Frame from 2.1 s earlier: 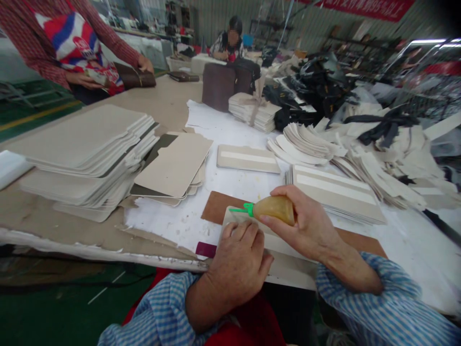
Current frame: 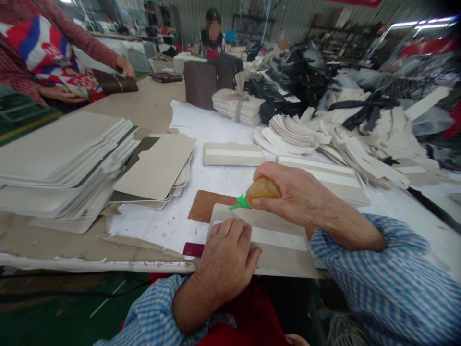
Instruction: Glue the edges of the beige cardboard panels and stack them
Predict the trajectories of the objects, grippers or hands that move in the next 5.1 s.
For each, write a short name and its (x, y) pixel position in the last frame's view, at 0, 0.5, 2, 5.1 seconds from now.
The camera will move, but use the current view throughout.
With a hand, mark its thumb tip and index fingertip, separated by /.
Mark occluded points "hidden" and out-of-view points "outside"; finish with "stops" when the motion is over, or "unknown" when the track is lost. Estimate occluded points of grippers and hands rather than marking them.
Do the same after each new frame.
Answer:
amber glue bottle with green nozzle: (261, 191) (271, 192) (344, 210) (423, 215)
right hand: (255, 199)/(257, 187) (264, 200)/(266, 189) (333, 213)/(341, 207) (356, 179)/(362, 180)

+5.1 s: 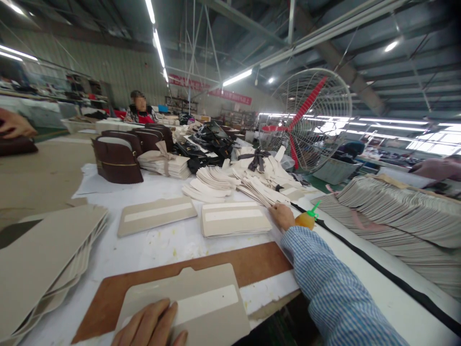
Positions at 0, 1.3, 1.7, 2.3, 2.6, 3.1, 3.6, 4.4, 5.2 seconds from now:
narrow white strip: hidden hidden hidden (191, 314) (199, 317) (191, 284) (194, 285) (188, 283) (187, 284)

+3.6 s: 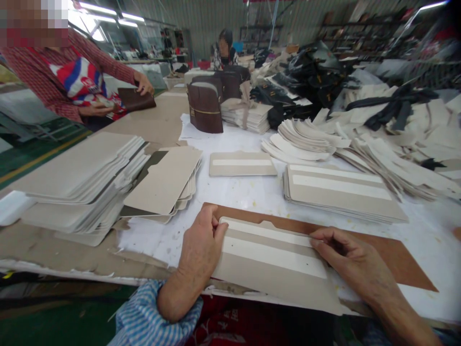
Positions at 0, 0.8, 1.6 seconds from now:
left hand: (220, 224)/(219, 214) (221, 221)/(217, 210) (223, 222)/(223, 224)

